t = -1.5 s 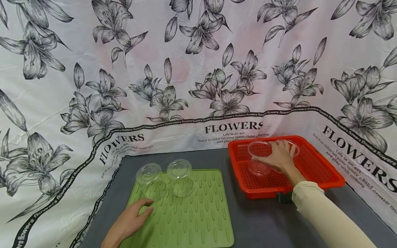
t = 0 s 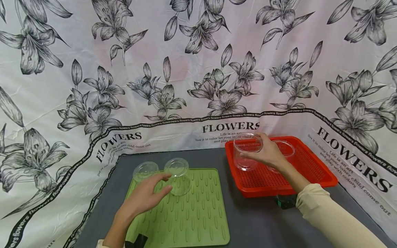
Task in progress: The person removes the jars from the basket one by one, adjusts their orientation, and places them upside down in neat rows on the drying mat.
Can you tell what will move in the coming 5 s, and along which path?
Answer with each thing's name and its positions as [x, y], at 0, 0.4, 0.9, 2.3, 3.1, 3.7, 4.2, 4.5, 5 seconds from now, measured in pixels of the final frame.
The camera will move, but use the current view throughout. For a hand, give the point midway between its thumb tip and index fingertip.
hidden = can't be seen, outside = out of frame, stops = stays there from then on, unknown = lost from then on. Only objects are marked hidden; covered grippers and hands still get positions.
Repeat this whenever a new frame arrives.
clear plastic jar: [247, 152] [248, 152] [244, 151] [205, 180] [200, 187] [194, 182] stops
left hand: [176, 180] [179, 175] [181, 172] [199, 180] [200, 184] [194, 179] [191, 176] stops
right hand: [250, 142] [251, 142] [247, 142] [206, 174] [201, 180] [206, 174] [205, 181] stops

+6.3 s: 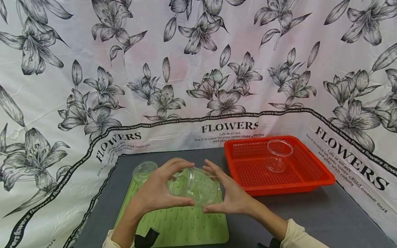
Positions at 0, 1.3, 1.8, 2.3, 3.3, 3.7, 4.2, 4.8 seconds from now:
clear plastic jar: [195, 185] [191, 176] [191, 177] [193, 177] [195, 177] [200, 173] [208, 169] [211, 166]
left hand: [198, 182] [181, 174] [180, 174] [181, 174] [182, 174] [169, 170] [147, 178] [129, 186]
right hand: [207, 183] [214, 175] [213, 175] [214, 172] [212, 170] [216, 167] [220, 163] [220, 160]

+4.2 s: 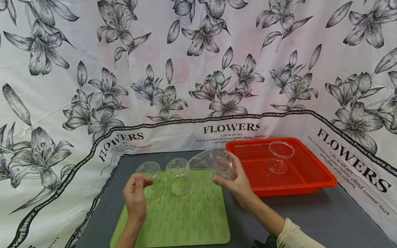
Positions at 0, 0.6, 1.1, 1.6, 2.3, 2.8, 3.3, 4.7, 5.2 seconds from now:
clear plastic jar: [210, 169] [213, 166] [212, 168] [211, 171] [209, 175] stops
left hand: [149, 177] [132, 186] [127, 191] [128, 192] [142, 199] [149, 204] [150, 207] stops
right hand: [222, 163] [221, 161] [217, 162] [215, 165] [214, 168] [213, 169] [212, 168] [212, 168] [213, 164]

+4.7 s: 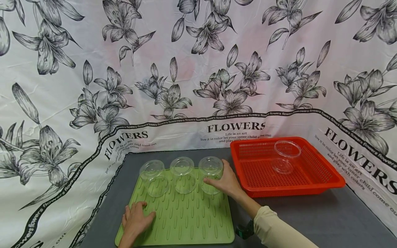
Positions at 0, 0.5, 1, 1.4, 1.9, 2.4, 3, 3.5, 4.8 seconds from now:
left hand: [155, 207] [155, 207] [157, 205] [157, 203] [159, 201] [163, 201] [165, 201] stops
right hand: [217, 168] [217, 163] [222, 158] [227, 153] [239, 148] [258, 142] [273, 140] [283, 140] [290, 147]

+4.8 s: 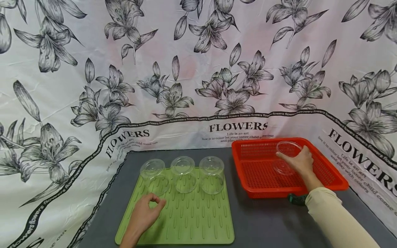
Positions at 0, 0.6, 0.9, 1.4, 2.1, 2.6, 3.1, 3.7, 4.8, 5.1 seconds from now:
clear plastic jar: [287, 158] [287, 158] [287, 158] [288, 157] [281, 152] [276, 149] [269, 146] [258, 145] [230, 163] [222, 174]
left hand: [167, 201] [166, 203] [167, 203] [168, 203] [168, 202] [169, 201] [171, 197] [175, 196] [186, 189] [192, 191]
right hand: [293, 148] [294, 149] [294, 149] [295, 146] [287, 140] [281, 138] [275, 135] [265, 131] [235, 151] [227, 161]

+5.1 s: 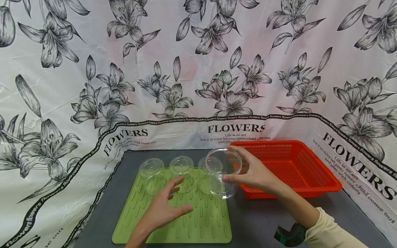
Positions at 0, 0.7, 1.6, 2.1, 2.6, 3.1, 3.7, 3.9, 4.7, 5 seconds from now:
clear plastic jar: [223, 173] [214, 188] [209, 197] [209, 199] [206, 199] [208, 201] [210, 203] [210, 203] [210, 209] [209, 211]
left hand: [193, 190] [202, 190] [209, 193] [209, 194] [204, 195] [207, 197] [208, 199] [206, 198] [208, 198] [211, 201]
right hand: [228, 160] [217, 177] [213, 186] [212, 188] [218, 190] [220, 199] [219, 203] [220, 203] [218, 209] [216, 211]

